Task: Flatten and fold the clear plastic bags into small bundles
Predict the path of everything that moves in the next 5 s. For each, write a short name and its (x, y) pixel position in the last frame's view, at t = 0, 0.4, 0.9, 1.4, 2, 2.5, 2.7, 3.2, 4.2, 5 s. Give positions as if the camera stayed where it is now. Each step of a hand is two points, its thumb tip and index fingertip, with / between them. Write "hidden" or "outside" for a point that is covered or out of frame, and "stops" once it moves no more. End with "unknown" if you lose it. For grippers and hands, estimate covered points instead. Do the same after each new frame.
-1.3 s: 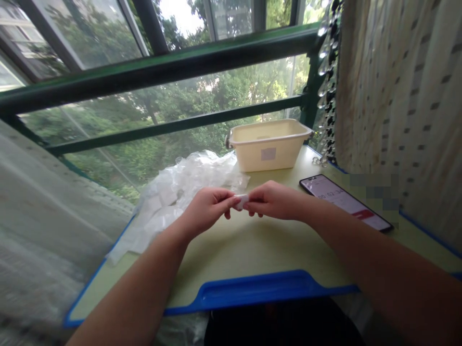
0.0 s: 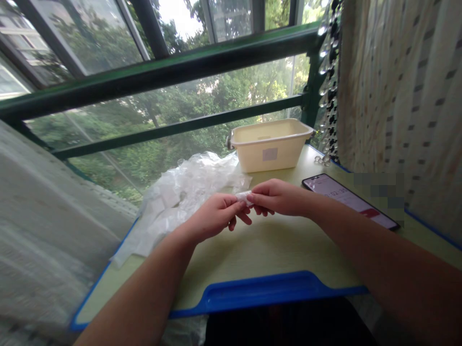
small folded clear plastic bag: (244, 197) (242, 200) (246, 205) (245, 194) (262, 124) hidden hidden hidden hidden hidden
clear plastic bag: hidden hidden hidden hidden hidden hidden hidden (226, 193) (279, 277) (253, 227)
left hand: (251, 202)/(256, 215) (248, 205)/(248, 208) (248, 199)/(245, 217) (247, 191)/(244, 213) (240, 135)/(241, 154) (242, 178)/(242, 196) (231, 175)/(232, 189) (209, 174)/(210, 166) (231, 318)/(250, 299) (239, 190)/(237, 195)
right hand: (246, 201)/(254, 212) (248, 205)/(253, 215) (248, 205)/(257, 218) (248, 194)/(254, 209) (265, 126)/(266, 139) (240, 124)/(242, 122) (238, 113)/(241, 114) (241, 218)/(230, 203) (300, 240)/(278, 196) (254, 197)/(257, 190)

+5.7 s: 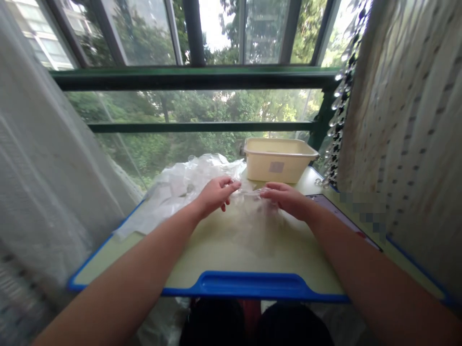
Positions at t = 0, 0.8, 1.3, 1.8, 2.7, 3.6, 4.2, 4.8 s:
clear plastic bag: (256, 217) (253, 227) (251, 228) (243, 213) (252, 242) (251, 234) (251, 238) (259, 237)
left hand: (242, 186)/(239, 190) (246, 201)/(239, 201) (244, 195)/(236, 200) (232, 192)/(232, 174) (239, 213)/(225, 216) (235, 190)/(233, 186) (243, 196)/(238, 192) (239, 205)/(237, 206)
right hand: (260, 196)/(262, 196) (262, 200)/(259, 200) (257, 198)/(257, 191) (258, 214)/(251, 189) (268, 222)/(261, 207) (269, 209)/(261, 203) (273, 210)/(262, 205) (257, 222)/(250, 209)

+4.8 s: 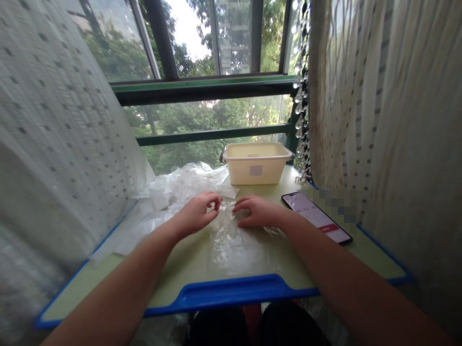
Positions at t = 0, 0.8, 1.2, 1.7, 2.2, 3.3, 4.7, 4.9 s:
clear plastic bag: (242, 242) (249, 247) (240, 243) (251, 256) (249, 257) (247, 255) (250, 232) (244, 240)
left hand: (219, 212)/(217, 214) (230, 221)/(230, 224) (206, 208)/(203, 211) (225, 241)/(227, 227) (221, 239)/(228, 216) (217, 217)/(221, 212) (203, 246)/(235, 205) (217, 217)/(227, 206)
right hand: (240, 227)/(233, 215) (250, 220)/(235, 213) (250, 219)/(238, 213) (240, 215)/(238, 212) (238, 212)/(237, 212) (247, 229)/(243, 222) (263, 211)/(263, 212) (264, 236)/(267, 216)

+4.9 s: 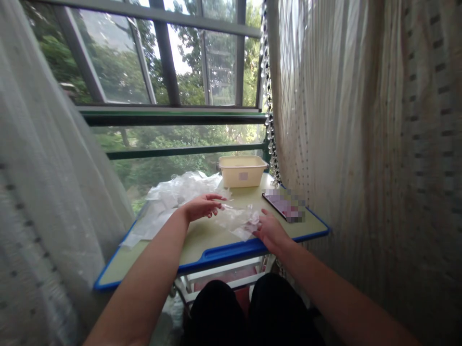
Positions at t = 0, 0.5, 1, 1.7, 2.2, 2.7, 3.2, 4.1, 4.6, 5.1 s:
clear plastic bag: (240, 220) (231, 212) (227, 217) (238, 236) (237, 231) (235, 228) (234, 225) (229, 226) (234, 228) (235, 228)
left hand: (222, 206)/(226, 200) (218, 206)/(222, 198) (214, 207)/(210, 194) (225, 236)/(234, 206) (221, 224)/(212, 218) (213, 222)/(212, 222) (217, 222)/(216, 221) (216, 207)/(205, 207) (229, 211)/(229, 200) (235, 216)/(235, 210)
right hand: (253, 215)/(254, 204) (241, 193)/(241, 197) (240, 189)/(240, 193) (238, 205)/(234, 204) (240, 201)/(241, 197) (233, 207)/(232, 205) (238, 205)/(231, 194) (237, 201)/(232, 201) (235, 200)/(230, 202) (241, 198)/(236, 199)

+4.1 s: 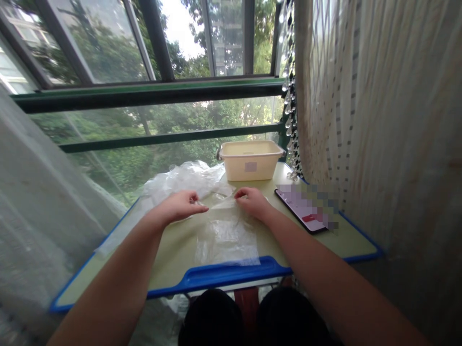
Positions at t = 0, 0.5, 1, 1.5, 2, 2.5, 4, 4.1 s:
clear plastic bag: (227, 232) (233, 234) (234, 235) (240, 238) (239, 236) (239, 235) (238, 241) (238, 240)
left hand: (210, 208)/(199, 206) (227, 213)/(229, 198) (233, 222)/(236, 213) (239, 232)/(242, 220) (233, 208)/(239, 198) (232, 209)/(238, 206) (238, 221)/(247, 223) (237, 221)/(248, 220)
right hand: (240, 199)/(235, 199) (237, 198)/(230, 201) (245, 195)/(239, 196) (252, 197)/(250, 198) (252, 194)/(252, 195) (249, 188)/(249, 188) (250, 203)/(245, 199) (249, 204)/(243, 203)

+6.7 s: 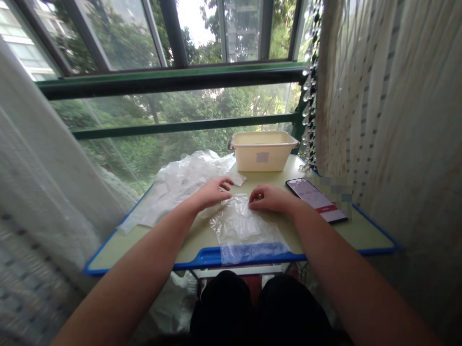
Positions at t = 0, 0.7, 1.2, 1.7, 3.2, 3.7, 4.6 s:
left hand: (231, 195)/(234, 187) (236, 189)/(243, 185) (233, 188)/(237, 191) (236, 208)/(236, 208) (219, 202)/(211, 200) (212, 217)/(211, 211) (235, 202)/(236, 195)
right hand: (251, 206)/(251, 205) (251, 202)/(251, 202) (250, 202)/(251, 202) (250, 202)/(250, 199) (250, 198)/(249, 199) (252, 194)/(249, 196) (252, 192)/(248, 191)

